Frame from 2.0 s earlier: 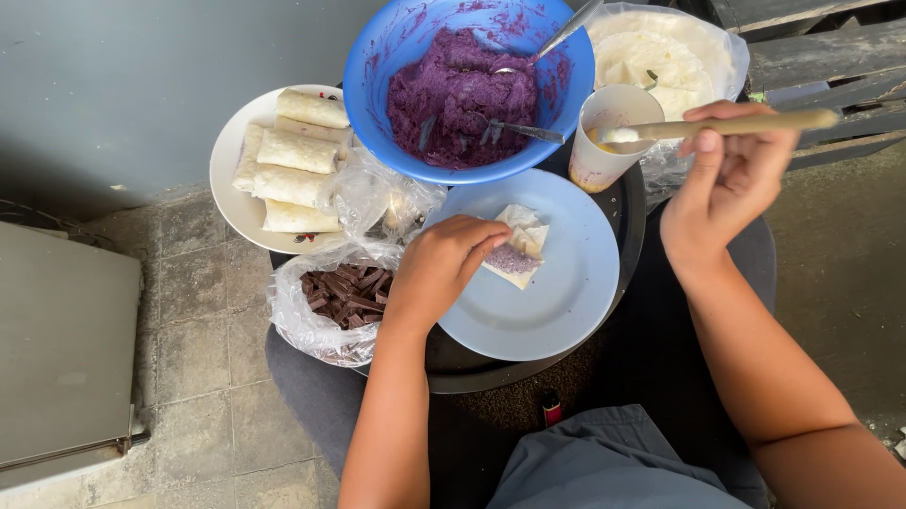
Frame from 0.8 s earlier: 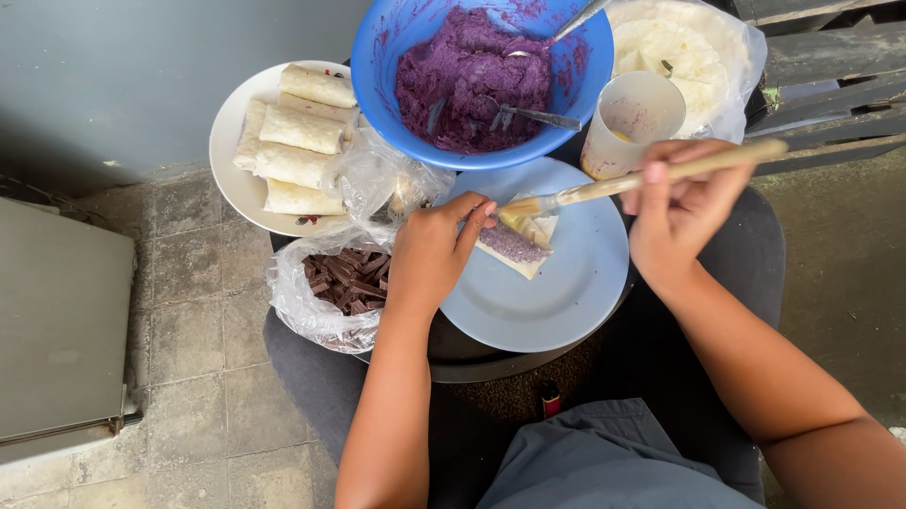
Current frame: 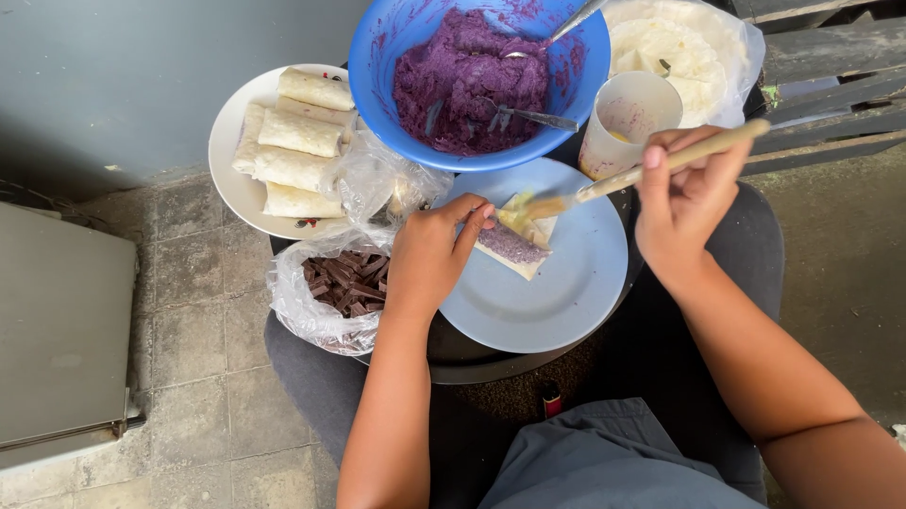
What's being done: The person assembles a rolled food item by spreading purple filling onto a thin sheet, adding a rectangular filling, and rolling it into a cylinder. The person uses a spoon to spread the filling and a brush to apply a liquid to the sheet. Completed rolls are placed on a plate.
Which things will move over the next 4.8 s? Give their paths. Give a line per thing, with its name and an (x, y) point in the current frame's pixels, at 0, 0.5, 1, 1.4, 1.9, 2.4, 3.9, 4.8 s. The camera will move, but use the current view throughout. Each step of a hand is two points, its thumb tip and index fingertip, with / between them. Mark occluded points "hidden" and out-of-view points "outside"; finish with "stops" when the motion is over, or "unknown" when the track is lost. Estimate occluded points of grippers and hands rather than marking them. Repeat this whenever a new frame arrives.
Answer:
wooden-handled pastry brush: (644, 170) (684, 180) (649, 181) (773, 156) (699, 118) (706, 111) stops
filled spring roll: (515, 240) (515, 241) (515, 241) (515, 243) (514, 242) (514, 242) (503, 217) (511, 217)
left hand: (487, 212)/(490, 216) (487, 212)/(491, 216) (487, 213)/(488, 217) (494, 209)/(500, 194) (502, 284)/(509, 236) (494, 264)/(506, 230) (480, 217)/(488, 201) (497, 228)/(512, 209)
right hand: (658, 145)/(679, 145) (700, 153)/(725, 160) (657, 156)/(674, 154) outside/(860, 200) (680, 119)/(744, 82) (524, 271)/(521, 232) (525, 211)/(511, 201) (525, 222)/(511, 205)

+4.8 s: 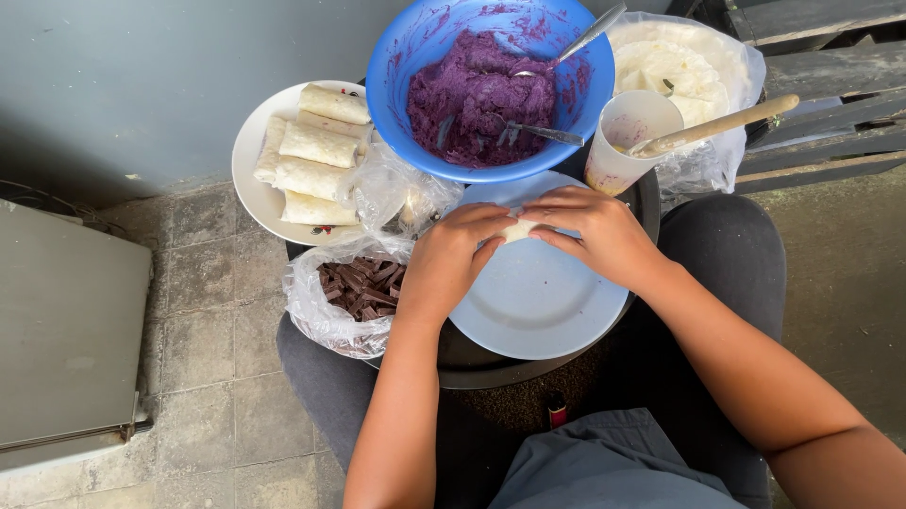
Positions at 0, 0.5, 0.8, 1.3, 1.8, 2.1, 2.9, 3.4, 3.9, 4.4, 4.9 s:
filled spring roll: (518, 228) (517, 228) (515, 230) (516, 229) (519, 229) (517, 231) (515, 232) (521, 240) (525, 259) (524, 226) (389, 136)
left hand: (504, 239)/(519, 220) (504, 237)/(517, 219) (502, 242)/(514, 225) (505, 240)/(516, 223) (502, 243)/(515, 224) (501, 246)/(514, 223) (497, 254)/(510, 215) (503, 262)/(512, 212) (497, 215)/(502, 195) (494, 212)/(502, 196) (302, 147)/(300, 114)
right hand: (531, 233)/(518, 217) (530, 233)/(514, 214) (530, 237)/(516, 220) (530, 233)/(514, 217) (531, 236)/(518, 215) (534, 240)/(519, 221) (525, 248)/(512, 214) (528, 253)/(519, 230) (532, 268)/(517, 239) (539, 215)/(522, 206) (407, 147)/(403, 112)

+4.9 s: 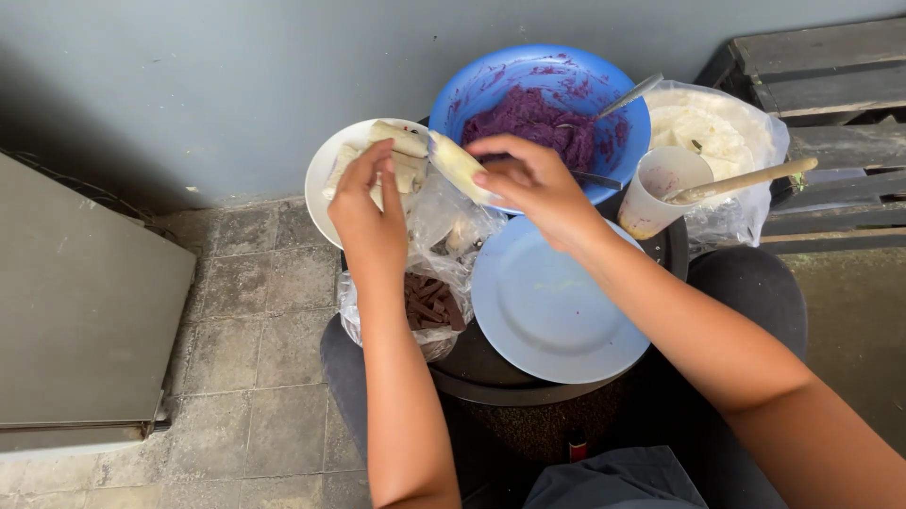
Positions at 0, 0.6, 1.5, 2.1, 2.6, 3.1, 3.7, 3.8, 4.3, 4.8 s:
filled spring roll: (460, 167) (380, 148) (401, 148) stops
thin round wrapper sheet: hidden hidden hidden (702, 130) (698, 131) (775, 108) (673, 294) (620, 283) (552, 253) (563, 259)
left hand: (386, 169)/(389, 142) (349, 185)/(358, 163) (536, 208)/(541, 193) (538, 207)/(539, 185) (542, 217)/(546, 197) (545, 217)/(552, 199) (559, 247)/(569, 185) (560, 259)/(563, 176) (534, 239)/(545, 213) (526, 243)/(533, 224)
right hand: (473, 177)/(470, 148) (395, 142)/(378, 142) (786, 152)/(737, 156) (680, 172)/(663, 170) (687, 163)/(673, 140) (859, 65)/(845, 71) (736, 221)/(719, 235) (645, 214)/(624, 217) (543, 279)/(532, 215) (602, 235)/(566, 221)

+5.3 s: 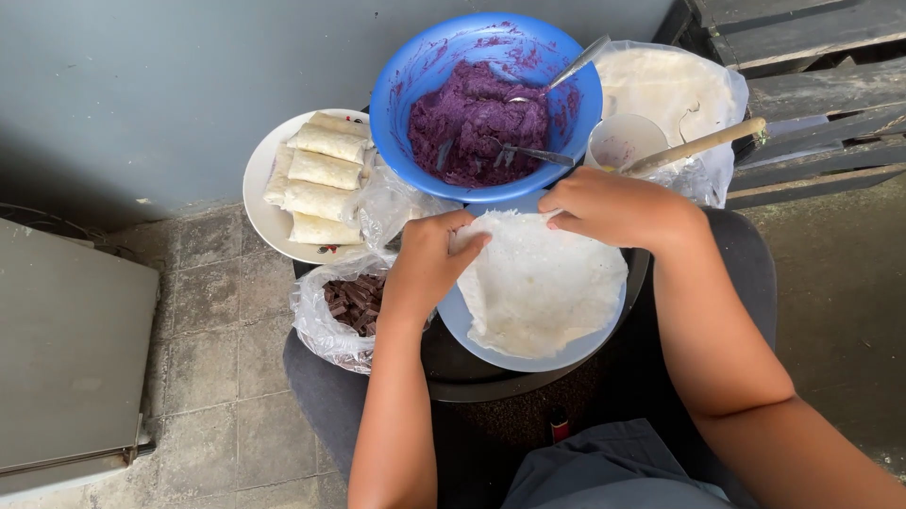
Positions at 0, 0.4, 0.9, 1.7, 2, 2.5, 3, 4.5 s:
metal spoon: (532, 153) (532, 153) (532, 153) (532, 153) (528, 151) (530, 97) (512, 144) (567, 242)
left hand: (479, 240)/(477, 233) (471, 231)/(472, 217) (463, 232)/(467, 214) (487, 227)/(487, 215) (443, 193)/(439, 184) (449, 195)/(442, 184) (449, 197)/(438, 186) (473, 239)/(480, 224)
right hand: (559, 216)/(549, 228) (560, 212)/(545, 209) (570, 215)/(558, 219) (561, 169)/(552, 150) (565, 160)/(550, 157) (543, 128)/(525, 111) (521, 130)/(504, 133) (626, 168)/(605, 185)

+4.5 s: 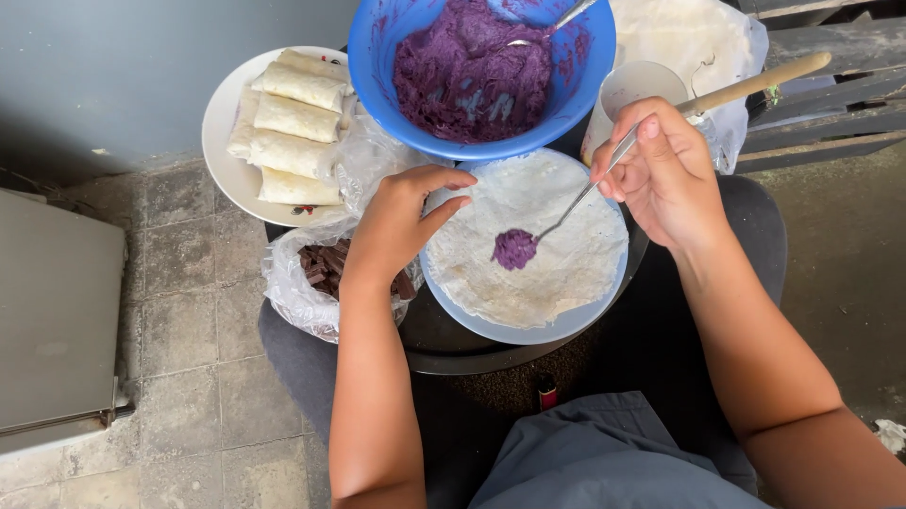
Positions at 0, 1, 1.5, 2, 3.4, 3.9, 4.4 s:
metal spoon: (573, 205) (575, 229) (593, 222) (598, 210) (624, 220) (609, 226) (614, 219)
left hand: (466, 200)/(474, 183) (471, 260)/(484, 196) stops
right hand: (647, 121)/(619, 141) (617, 177)/(604, 189) (675, 188)/(647, 198) (677, 154)/(659, 176) (731, 177)/(692, 195) (723, 196)/(680, 211) (717, 189)/(682, 203)

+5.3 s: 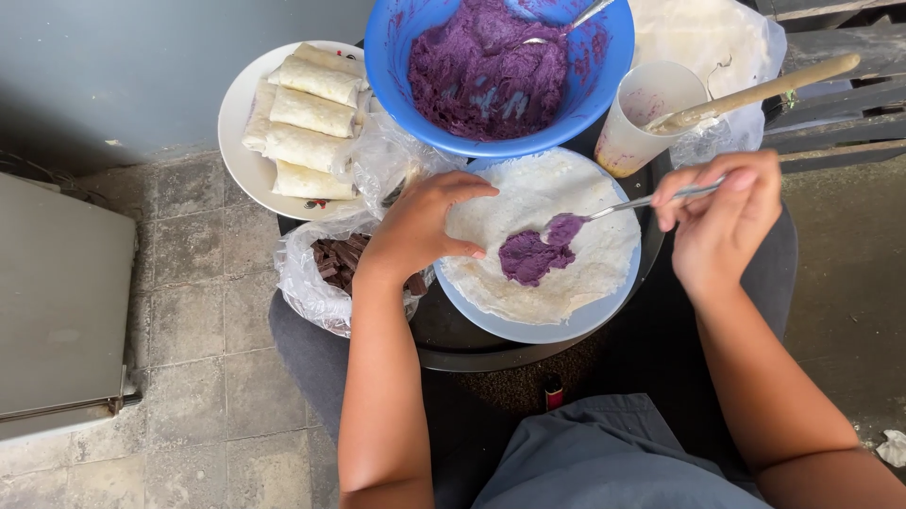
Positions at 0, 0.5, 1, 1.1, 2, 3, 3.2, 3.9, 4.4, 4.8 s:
metal spoon: (641, 201) (620, 220) (588, 223) (601, 227) (578, 231) (670, 177) (579, 90) (507, 107) (566, 101) (576, 187)
left hand: (484, 259)/(499, 195) (485, 259)/(497, 194) (484, 260)/(497, 195) (484, 260)/(497, 195) (481, 259)/(500, 193) (495, 228)/(496, 193) (461, 153)/(466, 142) (443, 147)/(417, 123) (443, 148)/(416, 122) (423, 130)/(419, 122)
right hand: (749, 176)/(709, 179) (690, 151)/(666, 182) (666, 164)/(650, 188) (677, 160)/(659, 189) (666, 183)/(642, 200) (780, 172)/(758, 174) (671, 119)/(633, 110) (559, 89)/(535, 109) (670, 76)/(626, 91) (659, 128)/(621, 149)

